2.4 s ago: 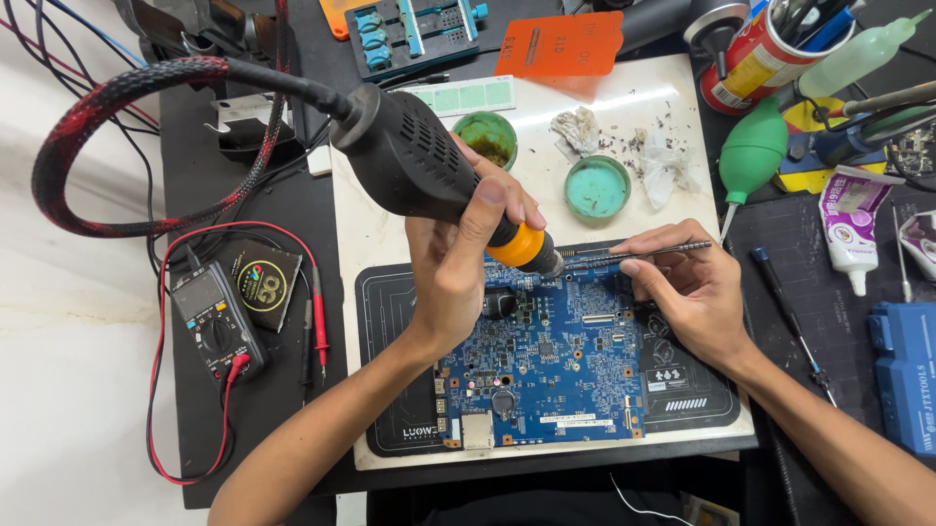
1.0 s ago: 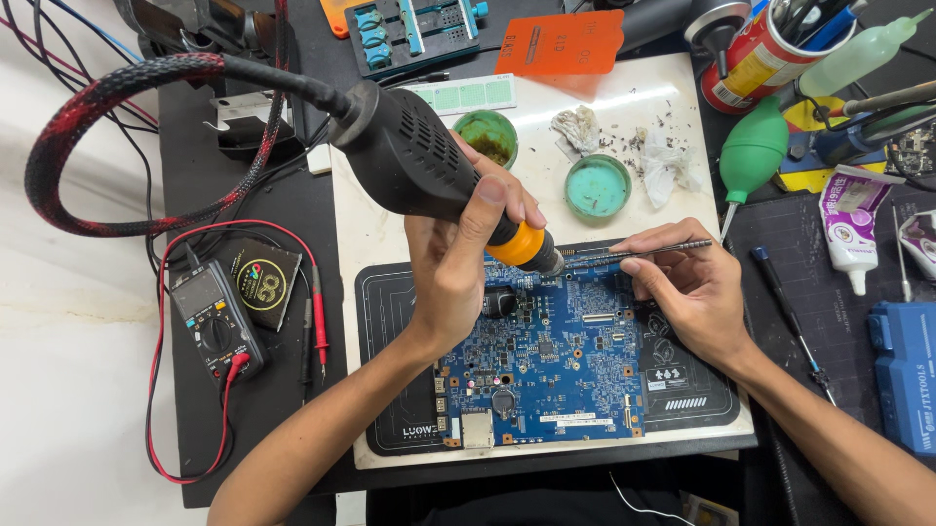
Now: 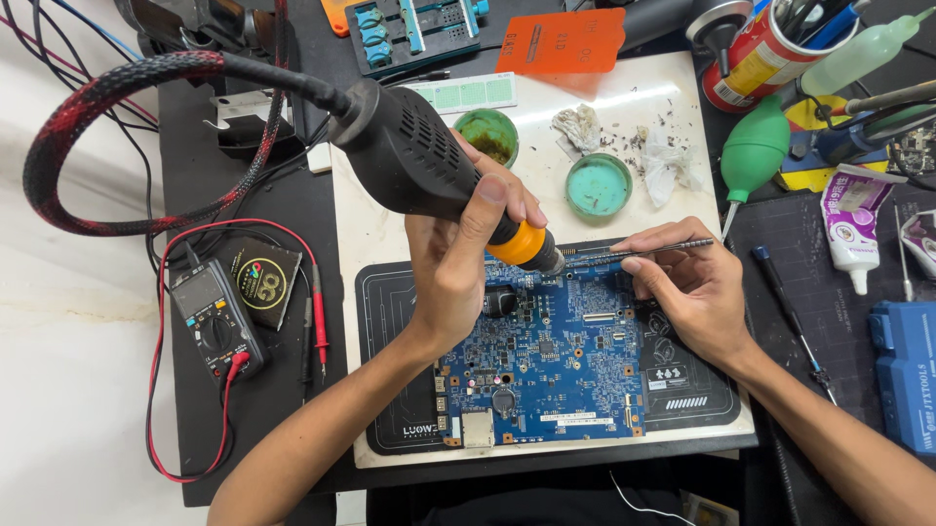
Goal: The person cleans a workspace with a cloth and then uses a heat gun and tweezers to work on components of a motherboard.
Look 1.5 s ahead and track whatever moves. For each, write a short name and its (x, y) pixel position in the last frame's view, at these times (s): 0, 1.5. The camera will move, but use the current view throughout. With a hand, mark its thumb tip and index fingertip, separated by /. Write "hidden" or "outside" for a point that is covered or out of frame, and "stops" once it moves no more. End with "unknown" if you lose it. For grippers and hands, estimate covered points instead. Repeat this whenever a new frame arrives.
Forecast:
metal tweezers: (639, 253) (656, 242)
right hand: (632, 265)/(640, 248) (665, 254)/(677, 237)

